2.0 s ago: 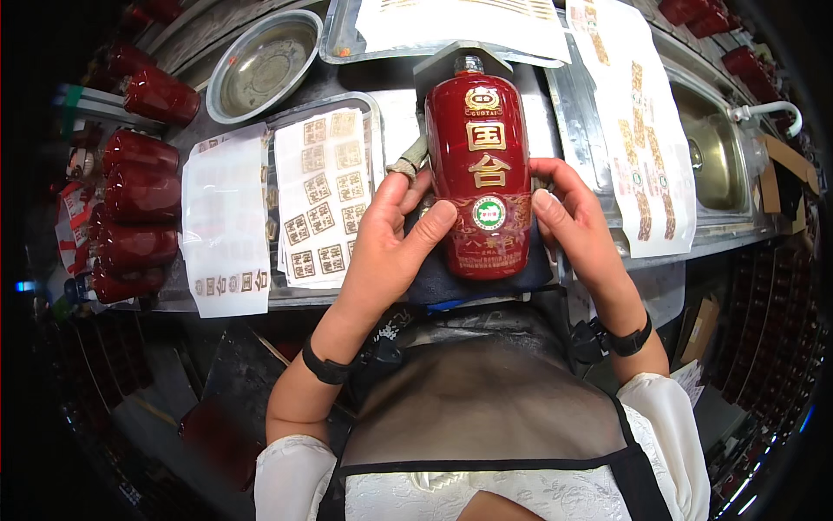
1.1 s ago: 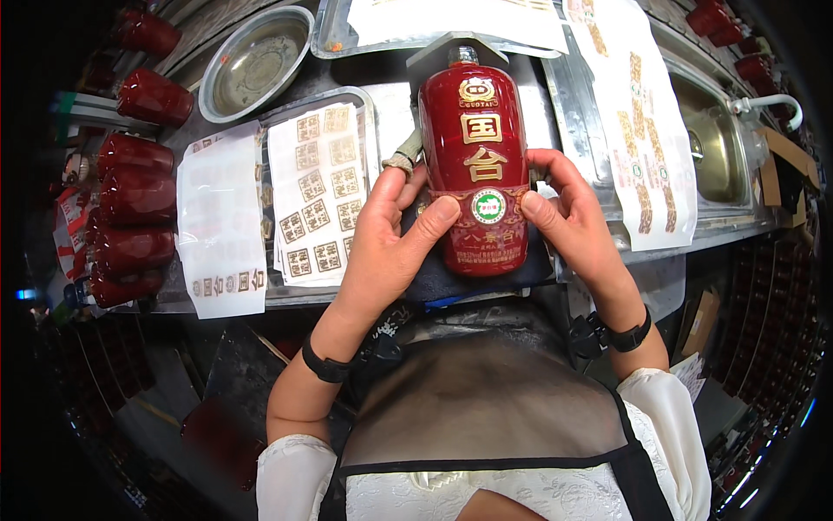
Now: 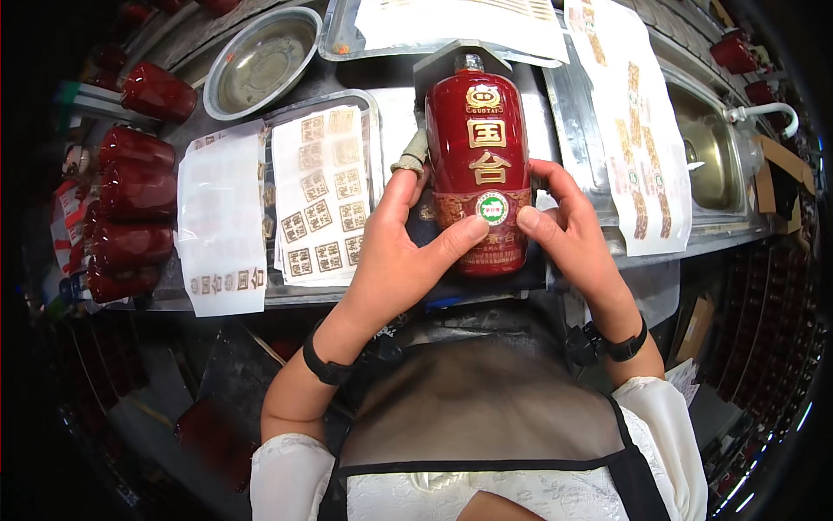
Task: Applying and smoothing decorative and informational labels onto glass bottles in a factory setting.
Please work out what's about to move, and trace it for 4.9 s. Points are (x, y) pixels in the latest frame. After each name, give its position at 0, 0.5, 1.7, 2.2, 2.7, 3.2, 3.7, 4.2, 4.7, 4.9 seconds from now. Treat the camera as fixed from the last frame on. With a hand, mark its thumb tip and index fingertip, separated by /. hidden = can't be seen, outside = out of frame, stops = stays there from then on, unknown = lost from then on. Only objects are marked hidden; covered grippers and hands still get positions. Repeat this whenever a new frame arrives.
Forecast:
left hand: (486, 222)/(447, 164) (486, 208)/(457, 171) (484, 208)/(455, 159) (463, 193)/(451, 163) (476, 196)/(451, 146) (478, 199)/(450, 153) (494, 200)/(458, 149) (458, 208)/(425, 143) (475, 248)/(438, 169) (468, 238)/(439, 171)
right hand: (514, 213)/(522, 165) (514, 204)/(521, 163) (512, 210)/(519, 169) (502, 197)/(516, 168) (505, 197)/(517, 168) (508, 197)/(517, 166) (522, 198)/(525, 166) (529, 207)/(534, 172) (515, 232)/(528, 184) (521, 228)/(530, 181)

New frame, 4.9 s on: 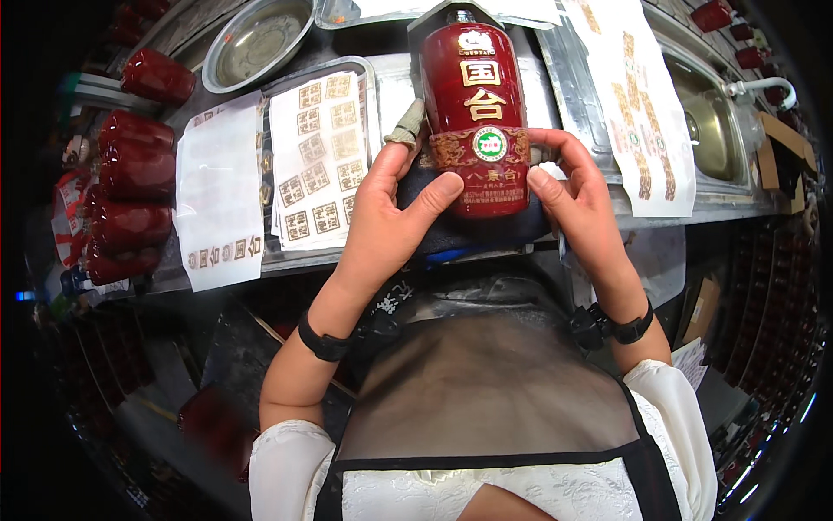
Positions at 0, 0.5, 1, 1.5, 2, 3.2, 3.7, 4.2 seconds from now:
blue plastic scraper: hidden hidden hidden hidden hidden hidden (584, 140) (548, 133)
left hand: (465, 182)/(433, 122) (466, 183)/(436, 123) (464, 176)/(435, 119) (469, 164)/(424, 104) (485, 163)/(447, 116) (478, 134)/(452, 104) (479, 180)/(430, 108) (487, 192)/(447, 130)
right hand: (519, 174)/(526, 132) (518, 176)/(526, 131) (518, 171)/(525, 131) (525, 152)/(525, 127) (522, 147)/(514, 127) (508, 133)/(513, 118) (595, 114)/(576, 110) (527, 135)/(522, 104)

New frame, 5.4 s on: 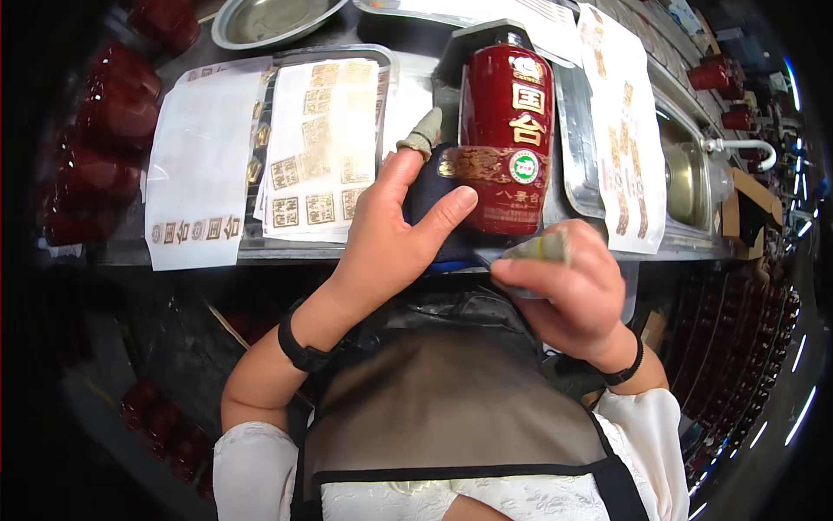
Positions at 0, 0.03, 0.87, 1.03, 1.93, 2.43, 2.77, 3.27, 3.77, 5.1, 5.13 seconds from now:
blue plastic scraper: (513, 264) (533, 270) (566, 195) (570, 196) (557, 274) (576, 247) (544, 241) (559, 201) (551, 208) (600, 144) (588, 160)
left hand: (469, 189)/(442, 128) (474, 187)/(445, 125) (511, 162)/(486, 114) (501, 165)/(474, 112) (502, 232)/(478, 109) (514, 192)/(471, 105) (516, 163)/(478, 124) (501, 158)/(478, 121) (501, 160)/(482, 126) (500, 180)/(473, 118) (499, 181)/(473, 116)
right hand: (522, 252)/(519, 228) (524, 245)/(528, 220) (566, 171)/(569, 167) (569, 170)/(575, 163) (552, 259)/(518, 188) (561, 196)/(557, 215) (532, 170)/(541, 186) (562, 181)/(573, 168) (536, 203)/(558, 192) (556, 159)/(572, 136) (555, 167)/(568, 142)

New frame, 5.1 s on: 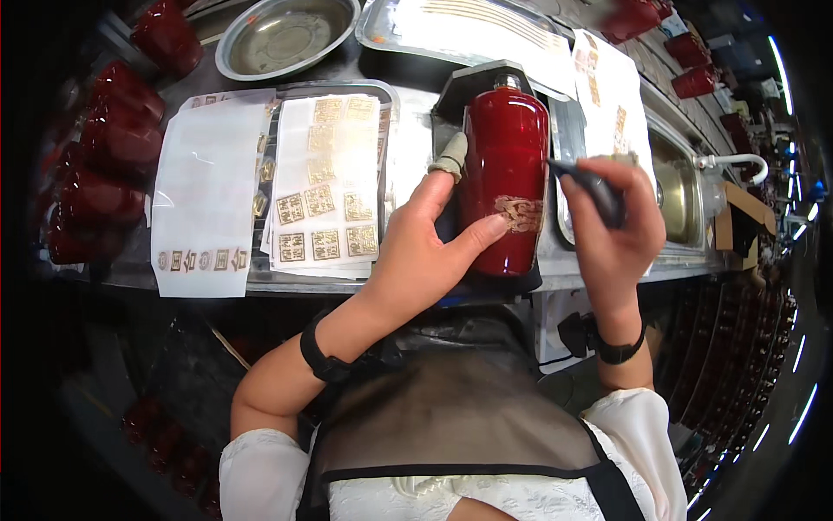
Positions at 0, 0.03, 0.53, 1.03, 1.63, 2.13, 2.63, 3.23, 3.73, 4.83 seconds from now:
blue plastic scraper: (590, 190) (578, 206) (520, 173) (575, 228) (568, 221) (584, 194) (549, 275) (549, 243) (562, 270) (558, 271)
left hand: (496, 224)/(472, 162) (495, 225)/(471, 161) (463, 219)/(461, 157) (485, 280)/(504, 197) (486, 267)/(518, 213) (511, 271)/(534, 169) (513, 270)/(506, 164) (503, 274)/(511, 161) (505, 255)/(456, 161) (491, 207)/(456, 156)
right hand: (548, 204)/(563, 183) (546, 212)/(559, 191) (516, 205)/(520, 192) (550, 251)/(564, 236) (552, 222)/(571, 210) (560, 194)/(575, 189) (536, 254)/(557, 244) (554, 218)/(569, 209) (563, 216)/(553, 220) (534, 201)/(528, 215)

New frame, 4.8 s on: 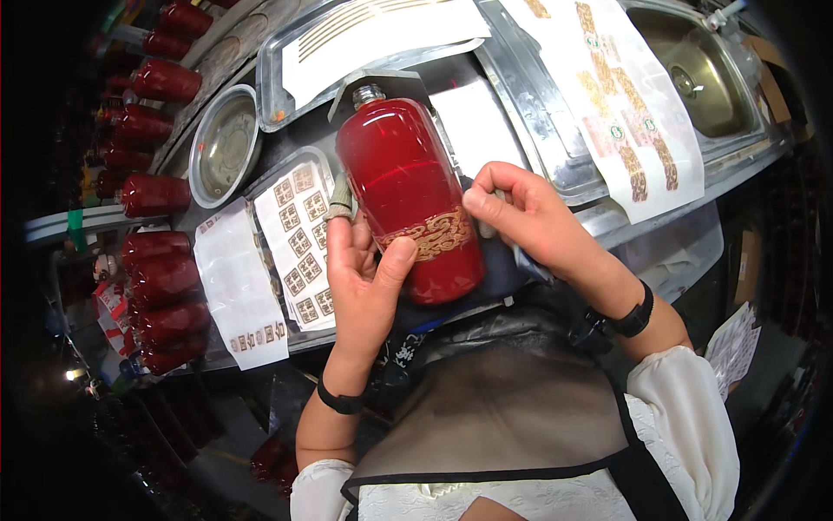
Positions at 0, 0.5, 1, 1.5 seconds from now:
blue plastic scraper: (532, 264) (526, 276) (529, 277) (549, 201)
left hand: (408, 236)/(372, 192) (423, 248)/(377, 201) (433, 244)/(381, 211) (390, 244)/(378, 197)
right hand: (466, 199)/(477, 211) (463, 223)/(475, 216) (459, 229)/(482, 215) (534, 171)/(531, 166)

